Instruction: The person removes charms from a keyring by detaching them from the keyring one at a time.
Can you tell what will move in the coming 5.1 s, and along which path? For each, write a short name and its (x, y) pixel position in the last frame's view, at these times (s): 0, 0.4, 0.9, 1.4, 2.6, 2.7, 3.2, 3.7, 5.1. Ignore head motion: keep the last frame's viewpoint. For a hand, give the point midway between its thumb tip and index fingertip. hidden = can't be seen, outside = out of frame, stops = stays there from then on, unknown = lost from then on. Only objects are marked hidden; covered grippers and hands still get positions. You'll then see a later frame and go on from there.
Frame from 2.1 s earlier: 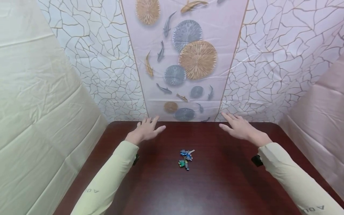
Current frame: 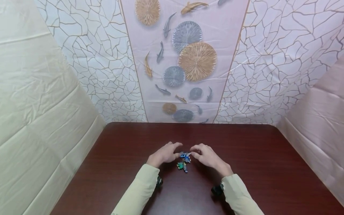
keyring with colorful charms: (184, 162) (183, 163) (183, 163) (183, 163) (182, 165) (183, 165) (186, 156) (189, 154) (195, 150)
small blue charm: (183, 155) (182, 155) (181, 156) (181, 156) hidden hidden (185, 159) (188, 157) (192, 154)
left hand: (185, 149) (186, 153) (183, 154) (182, 156) (185, 158) (186, 158) (186, 153) (191, 148) (197, 145)
right hand: (194, 151) (188, 157) (187, 158) (187, 160) (189, 158) (189, 158) (190, 153) (193, 148) (199, 142)

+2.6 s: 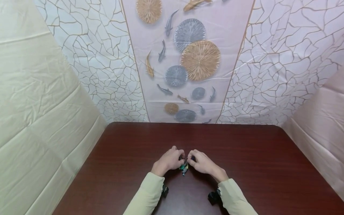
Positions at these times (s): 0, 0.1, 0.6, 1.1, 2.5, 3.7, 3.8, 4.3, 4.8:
keyring with colorful charms: (184, 167) (185, 166) (189, 157) (192, 156) (197, 153) (202, 156) stops
small blue charm: hidden hidden (187, 160) (190, 159) (195, 157) (200, 161) stops
left hand: (187, 159) (188, 159) (189, 154) (194, 150) (200, 147) (202, 152) stops
right hand: (191, 160) (191, 159) (193, 154) (196, 150) (202, 144) (206, 146) stops

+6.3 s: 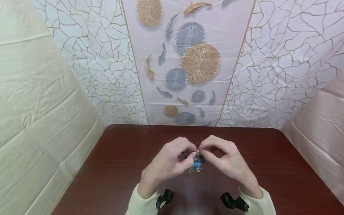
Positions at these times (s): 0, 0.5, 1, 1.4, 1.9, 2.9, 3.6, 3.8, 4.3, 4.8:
small blue charm: (196, 164) (198, 164) (195, 161) (197, 159) (197, 162) (199, 159) (200, 160) (198, 158) stops

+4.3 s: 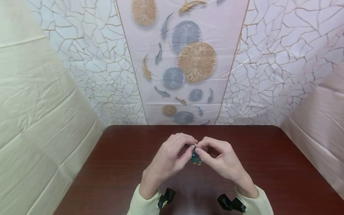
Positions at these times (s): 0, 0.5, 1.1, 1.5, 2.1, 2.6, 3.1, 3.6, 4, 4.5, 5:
small blue charm: (194, 155) (195, 155) (190, 155) (192, 155) (192, 156) (191, 154) (183, 148) (179, 147) (178, 147) (170, 149) (157, 155)
left hand: (197, 146) (198, 146) (192, 146) (194, 147) (193, 148) (193, 147) (185, 140) (182, 139) (180, 139) (175, 142) (162, 149)
right hand: (200, 151) (201, 152) (198, 152) (198, 152) (197, 153) (197, 154) (199, 151) (202, 149) (202, 145) (204, 144) (203, 142)

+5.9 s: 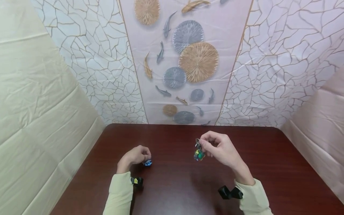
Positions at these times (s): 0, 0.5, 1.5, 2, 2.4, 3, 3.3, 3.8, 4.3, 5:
keyring with colorful charms: (199, 151) (199, 150) (199, 149) (200, 149) (200, 149) (199, 148) (199, 147) (197, 145) (195, 145) (193, 143)
left hand: (153, 157) (154, 159) (165, 147) (177, 147) (194, 152) (203, 152) (201, 150) (200, 146) (194, 148) (195, 149)

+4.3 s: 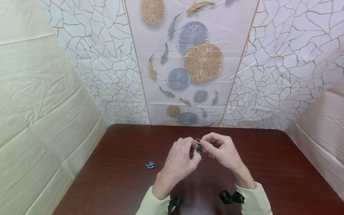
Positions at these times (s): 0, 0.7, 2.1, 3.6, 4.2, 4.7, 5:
keyring with colorful charms: (199, 146) (197, 144) (198, 158) (197, 155) (195, 149) (195, 152) (193, 154)
right hand: (204, 142) (204, 144) (203, 148) (202, 148) (199, 150) (198, 153) (197, 154)

